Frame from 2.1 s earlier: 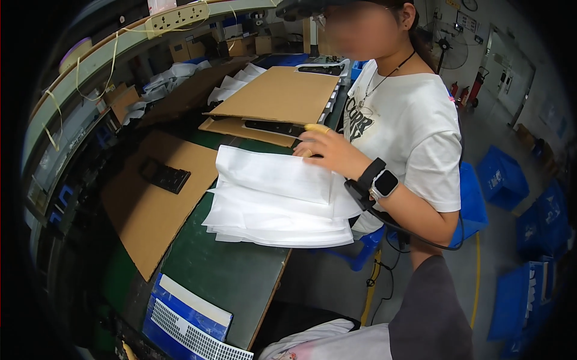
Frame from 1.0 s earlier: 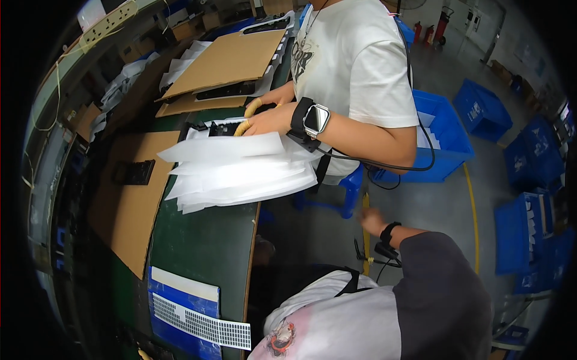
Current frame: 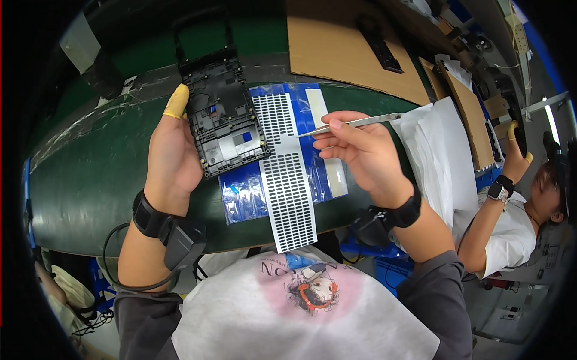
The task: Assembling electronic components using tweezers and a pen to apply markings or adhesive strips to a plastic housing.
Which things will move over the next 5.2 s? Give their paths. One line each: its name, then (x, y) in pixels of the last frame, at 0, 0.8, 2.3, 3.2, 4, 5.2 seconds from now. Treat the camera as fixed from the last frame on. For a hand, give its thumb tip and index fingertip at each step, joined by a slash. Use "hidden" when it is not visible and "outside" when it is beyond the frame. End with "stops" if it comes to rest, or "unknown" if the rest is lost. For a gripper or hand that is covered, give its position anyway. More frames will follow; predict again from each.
metal tweezers: (350, 125) (346, 140) (314, 137) (347, 126) (327, 126) (316, 131)
black plastic housing: (219, 106) (227, 110) (254, 120) (229, 97) (220, 108) (265, 137)
left hand: (185, 88)/(217, 84) (194, 94)/(209, 86) (226, 101)/(240, 86) (224, 114)/(205, 64) (187, 89)/(198, 78) (234, 112)/(253, 97)
right hand: (338, 123)/(329, 122) (326, 140)/(326, 133) (299, 140)/(298, 117) (338, 120)/(335, 107) (310, 127)/(307, 119) (303, 129)/(302, 111)

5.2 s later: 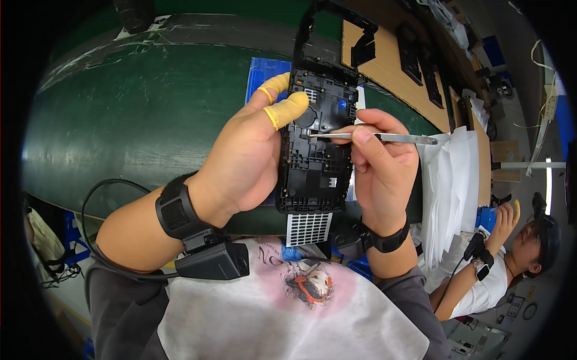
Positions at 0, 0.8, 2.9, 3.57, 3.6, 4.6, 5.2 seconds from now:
metal tweezers: (374, 138) (374, 135) (424, 208) (373, 135) (369, 136) (359, 153) (355, 161)
black plastic housing: hidden hidden (366, 33) (246, 66) (246, 69) (306, 123) (306, 122)
left hand: (299, 90)/(315, 79) (311, 107)/(310, 80) (399, 12)/(398, 14) (212, 32)/(231, 32) (214, 32)/(233, 32) (283, 77)/(299, 69) (279, 80)/(297, 64)
right hand: (364, 132)/(363, 112) (357, 132)/(358, 109) (416, 195)/(419, 190) (354, 129)/(352, 121) (352, 129)/(350, 122) (349, 152)/(350, 128) (342, 160)/(343, 135)

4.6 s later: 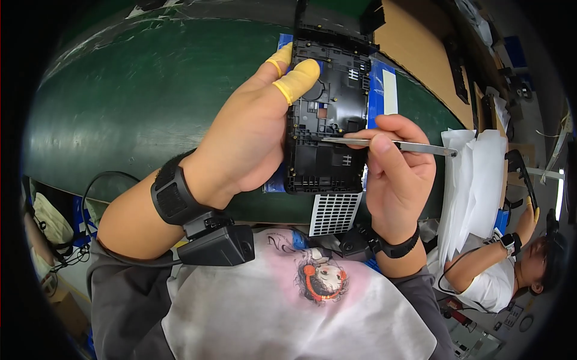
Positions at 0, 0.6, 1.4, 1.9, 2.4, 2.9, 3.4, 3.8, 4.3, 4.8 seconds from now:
metal tweezers: (390, 145) (387, 153) (395, 134) (395, 126) (400, 130) (393, 134) (441, 147) (440, 197) (435, 185) (436, 195)
black plastic housing: (331, 106) (327, 109) (280, 56) (301, 79) (338, 108) (334, 115) (328, 90) hidden hidden hidden
black plastic housing: hidden hidden (435, 37) (435, 37) (435, 37) (435, 37) (435, 37) (435, 37) (437, 35) (437, 12)
left hand: (314, 56)/(329, 48) (311, 58)/(329, 43) (221, 16)/(252, 1) (281, 34)/(300, 23) (317, 64)/(337, 51) (312, 70)/(335, 54) (317, 102)/(327, 54) outside (390, 4)/outside outside
right hand: (381, 143)/(382, 117) (373, 152)/(375, 124) (382, 125)/(381, 115) (384, 119)/(382, 108) (391, 126)/(390, 101) (383, 127)/(380, 105) (438, 138)/(436, 121) (438, 186)/(438, 181) (435, 177)/(434, 174) (431, 181)/(434, 180)

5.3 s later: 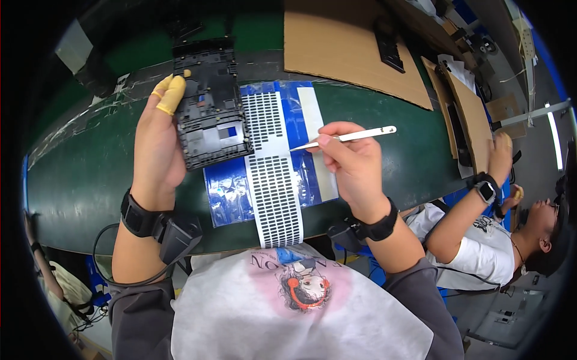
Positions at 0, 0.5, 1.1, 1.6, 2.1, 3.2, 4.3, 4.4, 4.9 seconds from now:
metal tweezers: (343, 139) (331, 143) (335, 144) (323, 156) (324, 153) (334, 149) (366, 124) (365, 124) (344, 120)
black plastic housing: (209, 97) (207, 108) (207, 123) (251, 141) (249, 139) (182, 131) (232, 164) (230, 168) (218, 156)
left hand: (178, 80)/(191, 73) (190, 81)/(200, 72) (200, 90)/(214, 81) (238, 112)/(254, 103) (238, 110)/(253, 102) (185, 83)/(194, 70) (266, 108)/(275, 89) (267, 107)/(275, 89) (251, 109)/(258, 90)
right hand: (324, 138)/(322, 131) (310, 143)/(309, 133) (319, 143)/(317, 131) (308, 157)/(306, 136) (306, 154)/(305, 133) (312, 150)/(310, 140) (372, 119)/(361, 108) (368, 119)/(357, 108) (332, 115)/(332, 99)

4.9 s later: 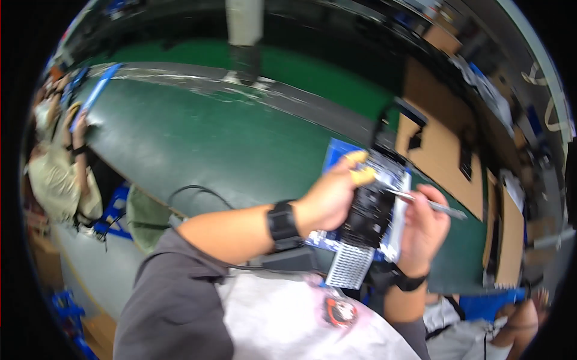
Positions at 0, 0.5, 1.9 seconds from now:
metal tweezers: (426, 203) (417, 214) (410, 209)
right hand: (420, 197)/(424, 186) (407, 206)/(410, 196) (401, 203)/(404, 191)

